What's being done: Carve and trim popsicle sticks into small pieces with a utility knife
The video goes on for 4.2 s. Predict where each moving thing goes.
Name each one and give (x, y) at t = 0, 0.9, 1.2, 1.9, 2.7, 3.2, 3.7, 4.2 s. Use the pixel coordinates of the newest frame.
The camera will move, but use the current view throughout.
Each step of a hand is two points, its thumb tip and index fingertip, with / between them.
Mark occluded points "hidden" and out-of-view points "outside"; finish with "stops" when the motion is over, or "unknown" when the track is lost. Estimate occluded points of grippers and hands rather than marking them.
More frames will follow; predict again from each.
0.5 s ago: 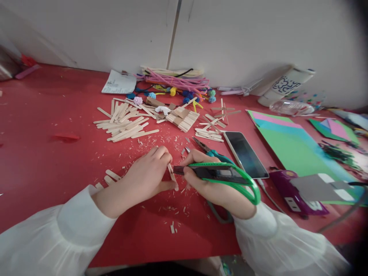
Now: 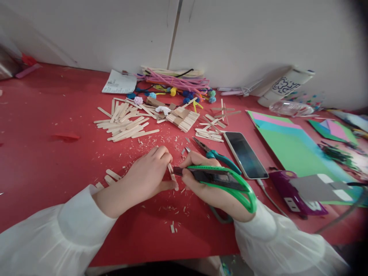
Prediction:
green utility knife: (217, 179) (216, 164) (221, 166) (223, 177) (218, 189) (214, 180) (220, 169) (219, 188)
notched popsicle stick: (173, 176) (172, 175) (175, 169) (175, 171) stops
left hand: (173, 182)/(168, 171) (171, 180)/(167, 167) (174, 177)/(163, 167) (167, 171)/(164, 175) (169, 171)/(166, 177) (166, 172)/(165, 178) (165, 172)/(164, 179) (167, 170)/(163, 178)
right hand: (186, 172)/(186, 175) (184, 165)/(186, 164) (188, 162)/(190, 165) (190, 169)/(188, 171) (188, 178)/(185, 179) (186, 170)/(186, 172) (188, 165)/(188, 165) (188, 177)/(185, 177)

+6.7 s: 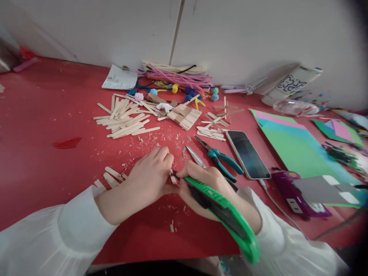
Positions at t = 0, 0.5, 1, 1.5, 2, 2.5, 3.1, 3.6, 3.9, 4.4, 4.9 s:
green utility knife: (214, 205) (217, 159) (223, 170) (222, 179) (214, 174) (221, 171) (224, 178) (226, 185) (224, 193) (207, 204) (222, 163)
left hand: (170, 178)/(168, 175) (177, 186)/(167, 171) (175, 187)/(167, 171) (175, 184)/(167, 174) (174, 183)/(169, 173) (175, 182)/(167, 171) (165, 170)/(162, 172) stops
right hand: (184, 184)/(181, 184) (187, 163)/(189, 162) (188, 166)/(190, 170) (188, 170)/(188, 176) (184, 172)/(188, 176) (187, 167)/(191, 167) unknown

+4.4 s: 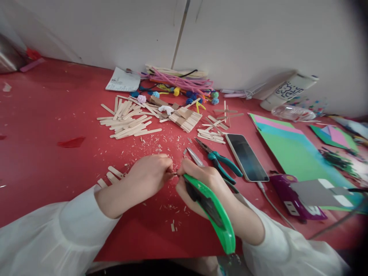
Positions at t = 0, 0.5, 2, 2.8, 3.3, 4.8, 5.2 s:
green utility knife: (208, 204) (222, 165) (228, 177) (232, 192) (229, 190) (230, 190) (227, 185)
notched popsicle stick: (174, 174) (175, 175) (173, 183) (176, 175) stops
left hand: (170, 172)/(165, 178) (167, 172)/(165, 177) (171, 178)/(165, 172) (166, 188)/(185, 170) (172, 182)/(170, 179) (167, 173)/(165, 178) (168, 173)/(166, 178)
right hand: (182, 185)/(183, 185) (192, 165)/(195, 164) (192, 170)/(192, 170) (197, 177)/(194, 178) (195, 177)/(193, 179) (197, 177)/(196, 180) (194, 178)/(194, 180)

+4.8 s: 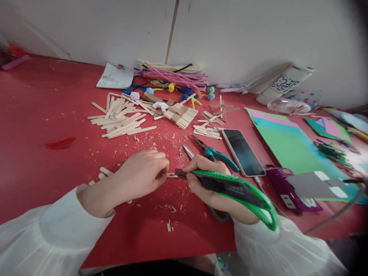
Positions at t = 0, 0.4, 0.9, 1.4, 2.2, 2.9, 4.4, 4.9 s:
green utility knife: (225, 187) (222, 183) (220, 158) (227, 168) (223, 165) (233, 169) (230, 190) (226, 194)
left hand: (162, 172)/(160, 177) (162, 172)/(161, 177) (163, 171)/(161, 178) (161, 172)/(159, 178) (163, 171)/(160, 178) (166, 178)/(173, 170) (177, 188)/(177, 148) (175, 186)/(178, 149)
right hand: (191, 176)/(190, 179) (188, 177)/(189, 179) (191, 162)/(193, 162) (192, 166)/(192, 167) (192, 166)/(194, 166) (198, 163)/(198, 164) (196, 173)/(195, 177) (193, 178)/(192, 181)

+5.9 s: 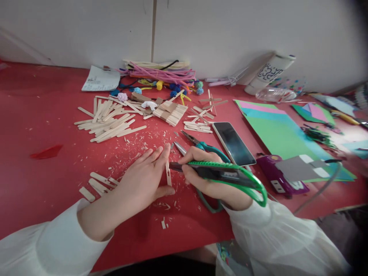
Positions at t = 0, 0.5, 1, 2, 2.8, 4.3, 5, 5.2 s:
green utility knife: (220, 174) (218, 181) (218, 181) (220, 183) (216, 212) (224, 191) (217, 207) (214, 212)
left hand: (169, 186)/(170, 148) (166, 187)/(171, 149) (167, 197)/(171, 149) (162, 174)/(159, 177) (163, 172)/(158, 180) (163, 173)/(159, 180) (164, 173)/(158, 182) (165, 173)/(157, 182)
right hand: (184, 168)/(182, 168) (183, 172)/(181, 174) (183, 174)/(180, 174) (185, 170)/(182, 173) (183, 184)/(182, 191) (188, 176)/(186, 179) (183, 184)/(180, 188) (182, 185)/(179, 191)

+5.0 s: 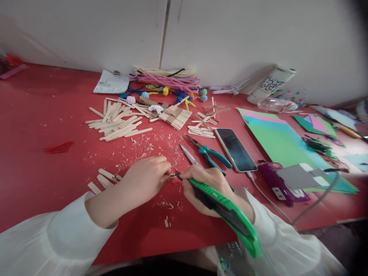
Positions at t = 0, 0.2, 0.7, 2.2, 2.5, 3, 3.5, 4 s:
green utility knife: (220, 206) (217, 211) (216, 168) (229, 201) (228, 206) (221, 209) (226, 193) (229, 196)
notched popsicle stick: (173, 176) (173, 176) (173, 175) (174, 188) (174, 189) (174, 190) (175, 188) (173, 178)
right hand: (188, 184)/(185, 187) (186, 185)/(184, 189) (188, 167)/(191, 171) (188, 184)/(185, 186) (187, 187)/(184, 189) (184, 188)/(186, 192) (186, 178)/(188, 183) (191, 177)/(189, 179)

